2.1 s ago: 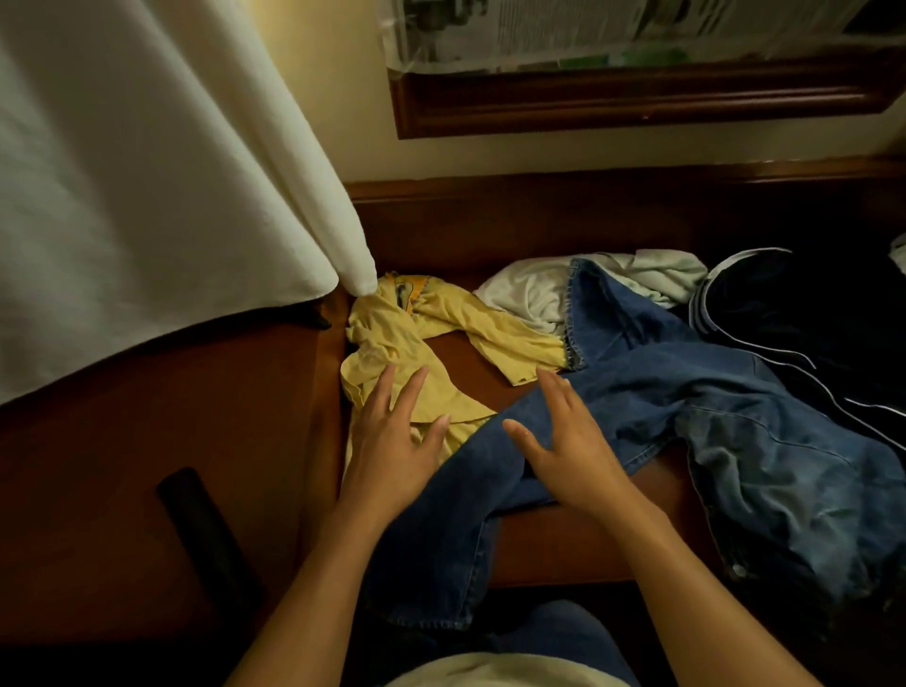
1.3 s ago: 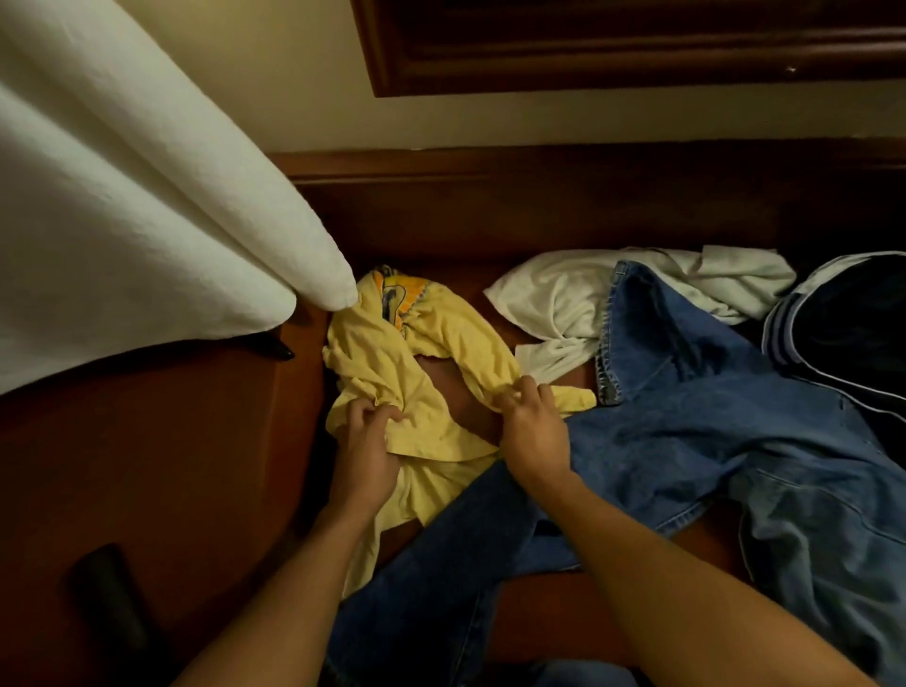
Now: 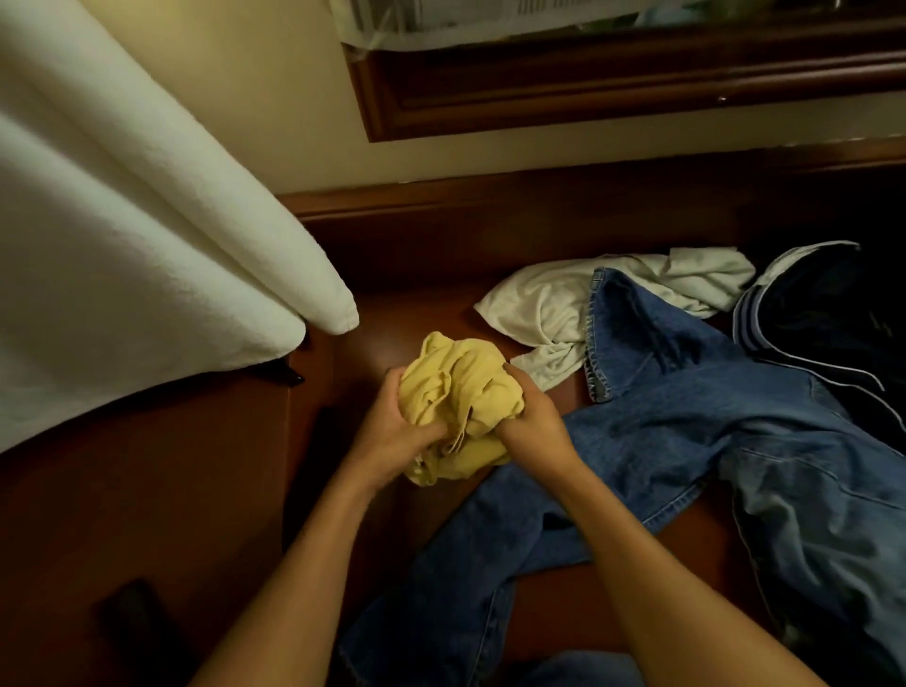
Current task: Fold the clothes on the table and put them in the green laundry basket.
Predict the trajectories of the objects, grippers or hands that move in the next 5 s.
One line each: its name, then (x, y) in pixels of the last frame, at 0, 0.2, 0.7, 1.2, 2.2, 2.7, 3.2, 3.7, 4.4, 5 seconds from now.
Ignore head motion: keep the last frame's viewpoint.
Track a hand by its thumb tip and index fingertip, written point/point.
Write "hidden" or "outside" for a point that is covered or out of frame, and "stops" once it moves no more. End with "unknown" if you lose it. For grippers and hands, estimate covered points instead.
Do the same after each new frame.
yellow shirt: (457, 402) (455, 403) (576, 515) outside outside outside stops
blue jeans: (687, 432) (687, 432) (687, 432) (687, 432) (687, 432) (687, 432) (687, 432) (687, 432) (693, 432) (714, 447)
left hand: (455, 428)/(426, 372) (488, 505)/(422, 371) (608, 658)/(619, 535) outside outside outside outside outside/(844, 637) (564, 538)/(548, 454) (652, 437)/(677, 424)
right hand: (476, 409)/(488, 364) (472, 472)/(465, 393) (640, 607)/(654, 548) outside outside outside outside outside/(852, 660) (815, 559)/outside (867, 458)/(852, 425)

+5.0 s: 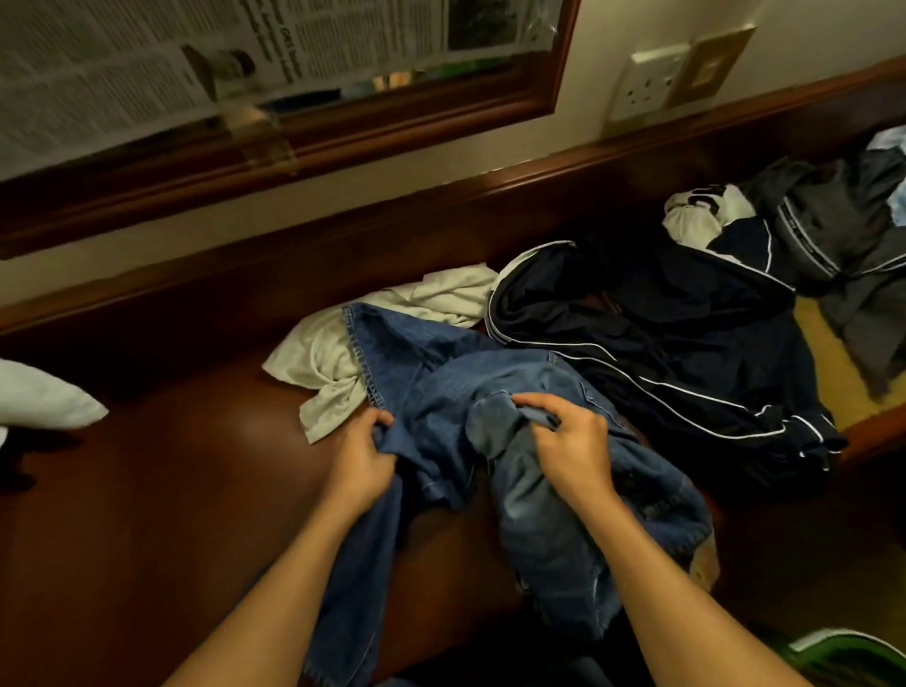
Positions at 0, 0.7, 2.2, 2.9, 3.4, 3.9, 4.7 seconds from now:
blue jeans: (488, 439) (485, 428) (482, 465) (492, 477) (488, 476) (475, 427) (504, 492)
left hand: (389, 448)/(399, 432) (458, 475)/(470, 430) (440, 411)/(440, 397) (476, 462)/(442, 371) (474, 455)/(437, 408) (484, 512)/(489, 446) (408, 491)/(435, 467)
right hand: (534, 421)/(513, 398) (480, 517)/(466, 470) (470, 416)/(515, 369) (538, 488)/(621, 472) (537, 475)/(541, 477) (462, 390)/(511, 402) (495, 487)/(524, 452)

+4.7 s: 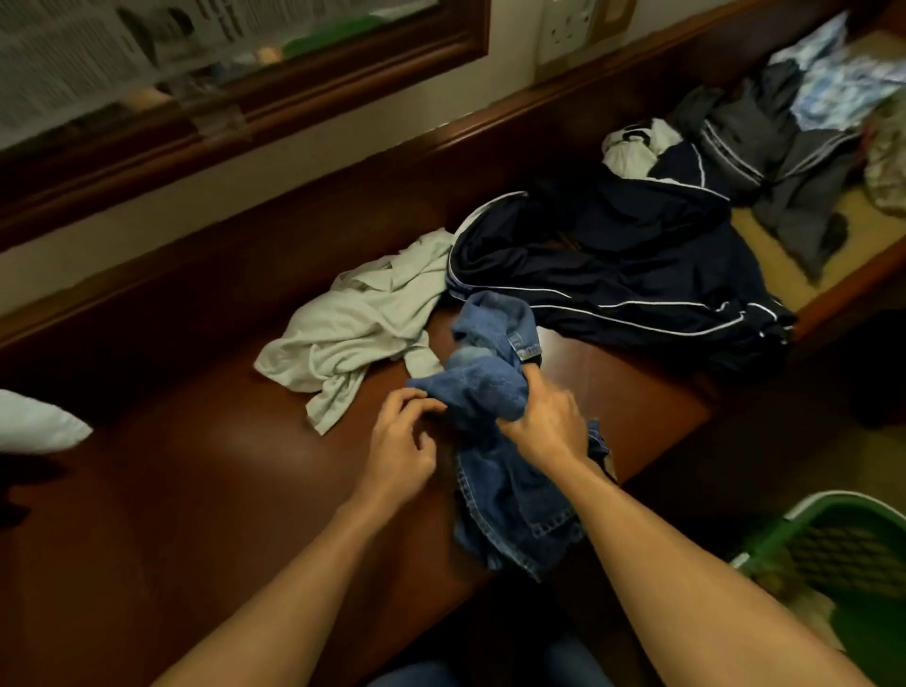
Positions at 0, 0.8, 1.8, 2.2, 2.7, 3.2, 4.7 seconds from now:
blue jeans: (507, 432) outside outside (874, 621) stops
plain off-white shirt: (361, 319) (361, 319) (361, 319) (361, 319) (361, 319) (361, 319) (384, 351)
left hand: (418, 439)/(439, 410) (730, 621)/(771, 574) (725, 658)/(725, 649) (725, 658)/(726, 650) (753, 660)/(768, 651) (741, 520)/(753, 488) (377, 380)/(374, 341)
right hand: (499, 419)/(519, 380) outside (884, 642)/outside (803, 650)/(819, 624) (831, 653)/(856, 620) (783, 533)/(802, 486) (431, 325)/(413, 298)

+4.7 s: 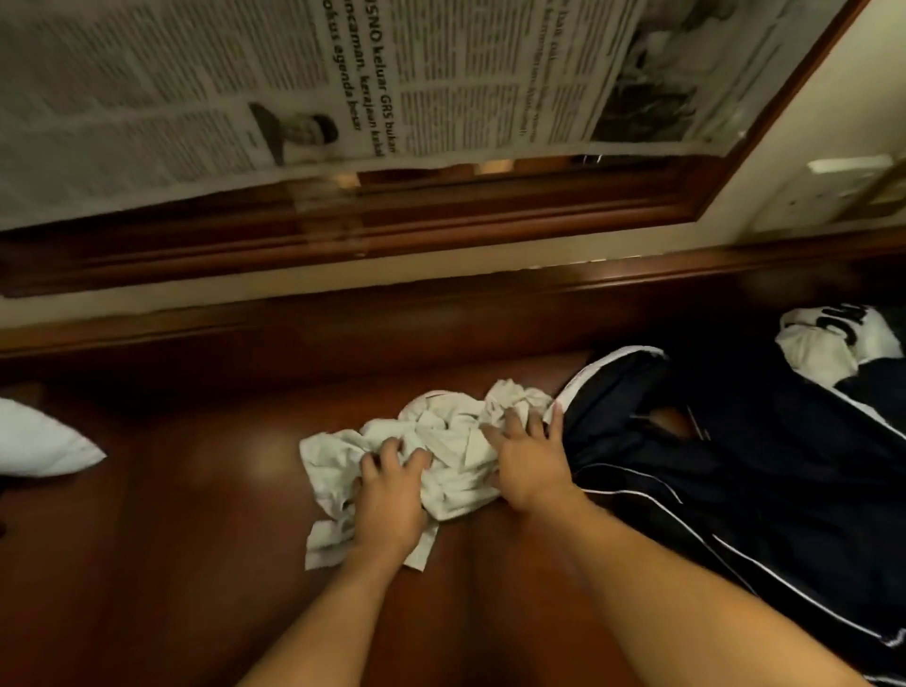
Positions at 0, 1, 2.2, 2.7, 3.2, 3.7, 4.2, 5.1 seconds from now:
plain off-white shirt: (432, 453) outside outside outside outside outside outside hidden
left hand: (407, 507)/(422, 459) outside outside outside outside outside outside (654, 582)/(652, 482)
right hand: (492, 468)/(485, 422) outside outside outside outside outside outside (888, 661)/outside

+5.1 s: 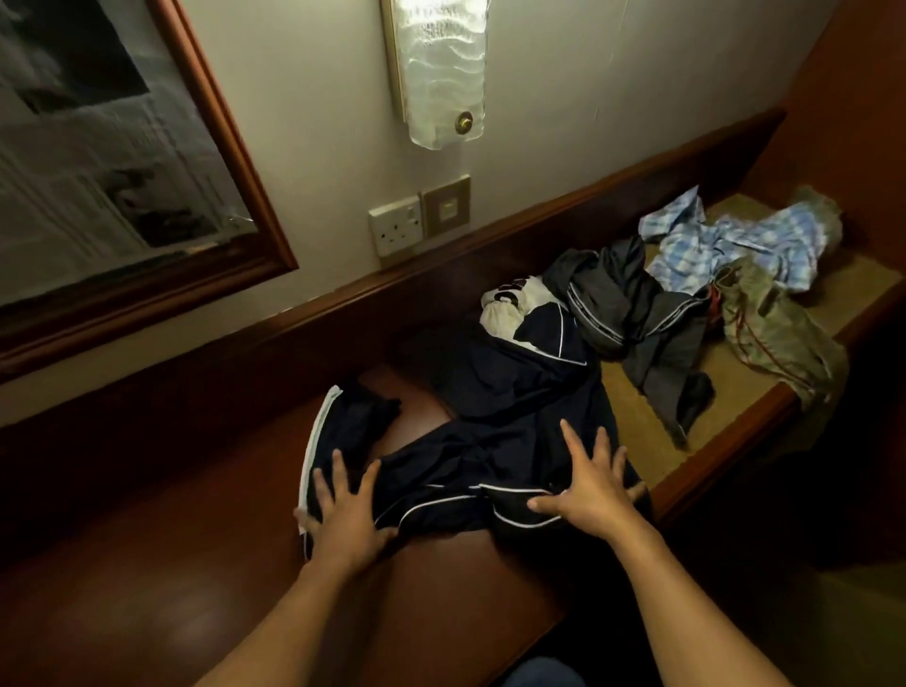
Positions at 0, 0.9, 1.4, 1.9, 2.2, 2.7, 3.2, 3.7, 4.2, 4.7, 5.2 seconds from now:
navy garment with white piping: (488, 446) (478, 425) (457, 451) (470, 473) (466, 482) (454, 484) (458, 478) (456, 477) (442, 495) (438, 502) (446, 540)
left hand: (400, 528)/(377, 454) (502, 451)/(455, 407) (463, 448)/(463, 422) (468, 485)/(472, 446) (471, 476)/(472, 448) (422, 459)/(415, 433) (433, 431)/(399, 417) (487, 480)/(488, 475) (484, 515)/(484, 478) (450, 561)/(470, 508) (376, 617)/(397, 532)
right hand: (529, 502)/(565, 419) (513, 387)/(511, 382) (486, 436)/(472, 425) (462, 368)/(457, 318) (459, 375)/(442, 373) (477, 495)/(465, 494) (464, 489)/(452, 493) (502, 387)/(531, 367) (466, 447)/(453, 441) (434, 458)/(449, 413) (411, 619)/(410, 505)

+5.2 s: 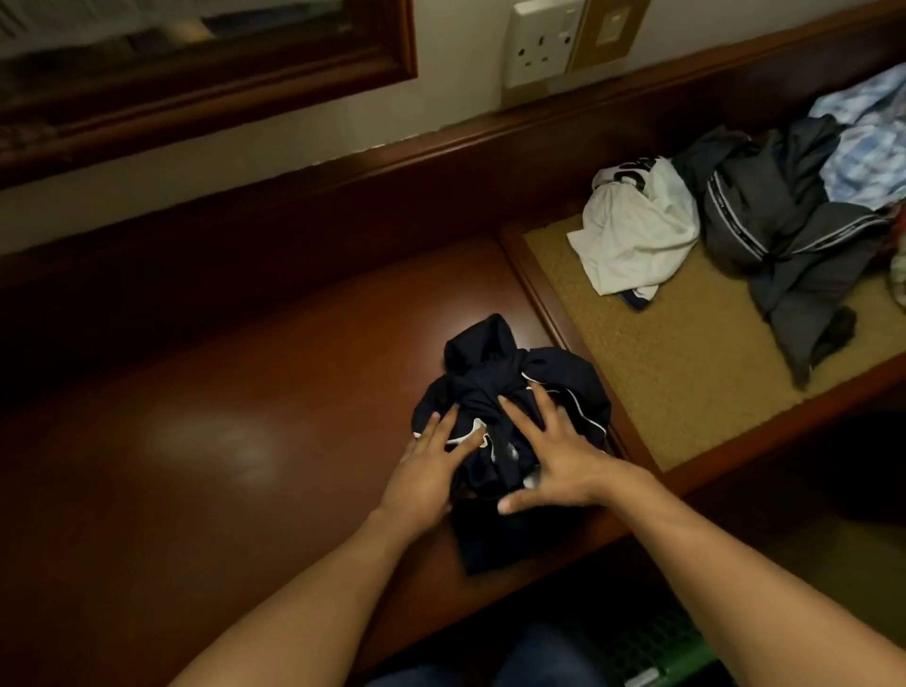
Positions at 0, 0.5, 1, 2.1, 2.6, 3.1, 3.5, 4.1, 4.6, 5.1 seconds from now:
navy garment with white piping: (503, 432) (531, 441) outside outside stops
left hand: (448, 495)/(479, 421) (508, 511)/(521, 437) outside/(749, 666) outside outside outside outside outside outside outside
right hand: (501, 509)/(502, 397) (548, 467)/(546, 425) outside outside outside outside outside unknown

